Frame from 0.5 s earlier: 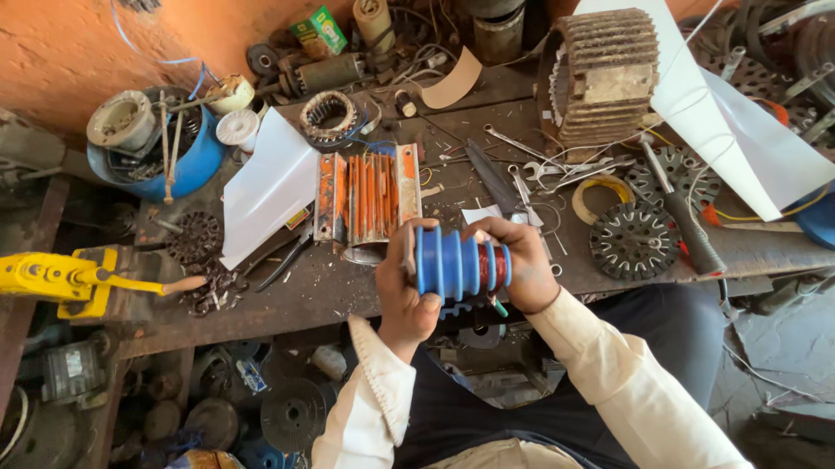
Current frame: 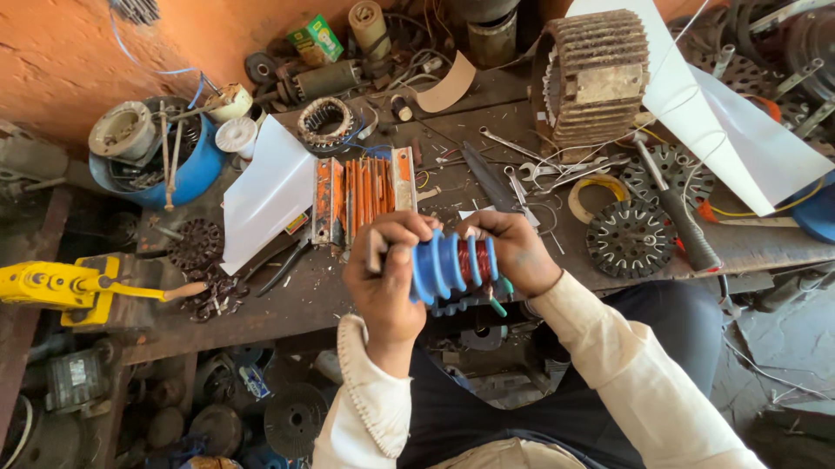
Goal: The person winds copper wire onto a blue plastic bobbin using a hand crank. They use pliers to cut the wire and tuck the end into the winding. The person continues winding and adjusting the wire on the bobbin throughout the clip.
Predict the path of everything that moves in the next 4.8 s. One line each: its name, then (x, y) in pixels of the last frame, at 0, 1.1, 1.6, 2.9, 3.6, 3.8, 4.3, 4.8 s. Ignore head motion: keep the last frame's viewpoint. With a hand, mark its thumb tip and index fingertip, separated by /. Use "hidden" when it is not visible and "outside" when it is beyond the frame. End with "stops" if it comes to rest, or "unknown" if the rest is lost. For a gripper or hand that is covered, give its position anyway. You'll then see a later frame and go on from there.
blue plastic stepped bobbin with copper winding: (450, 267) (482, 260) (466, 242) (489, 267) (496, 261) (483, 246) (471, 243) (468, 223)
left hand: (409, 250)/(412, 243) (462, 233)/(449, 241) (441, 211)/(436, 222) (472, 240)/(463, 245) (482, 237)/(471, 240) (461, 223)/(454, 229) (438, 218)/(435, 225) (440, 189)/(436, 199)
right hand: (467, 231)/(459, 240) (505, 182)/(503, 177) (498, 323)/(499, 316) (504, 253)/(501, 243) (505, 207)/(504, 204) (488, 281)/(484, 278) (509, 336)/(504, 327) (517, 335)/(514, 329)

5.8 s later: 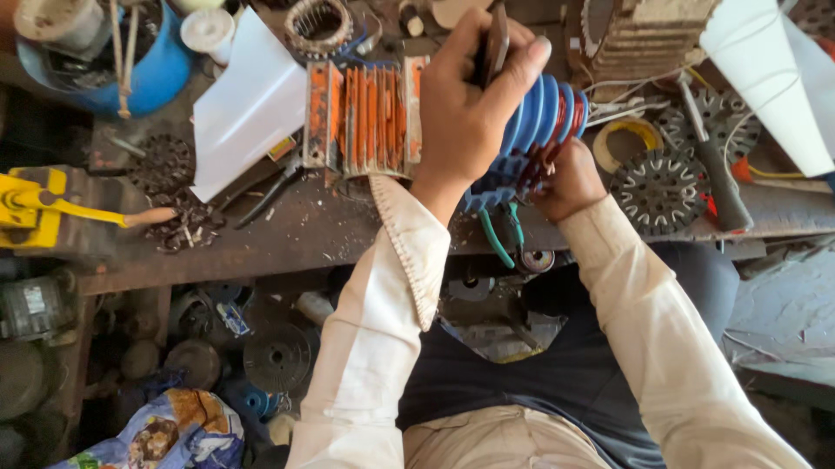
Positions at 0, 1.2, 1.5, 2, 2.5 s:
blue plastic stepped bobbin with copper winding: (535, 120) (523, 176) (542, 189) (523, 178) (499, 153)
left hand: (538, 50)/(517, 69) (526, 136)/(511, 135) (543, 154)/(525, 154) (515, 142)/(499, 142) (475, 118)/(464, 123)
right hand: (537, 124)/(517, 121) (583, 171)/(585, 162) (537, 146)/(529, 145) (510, 201)/(505, 178) (531, 278)/(530, 263)

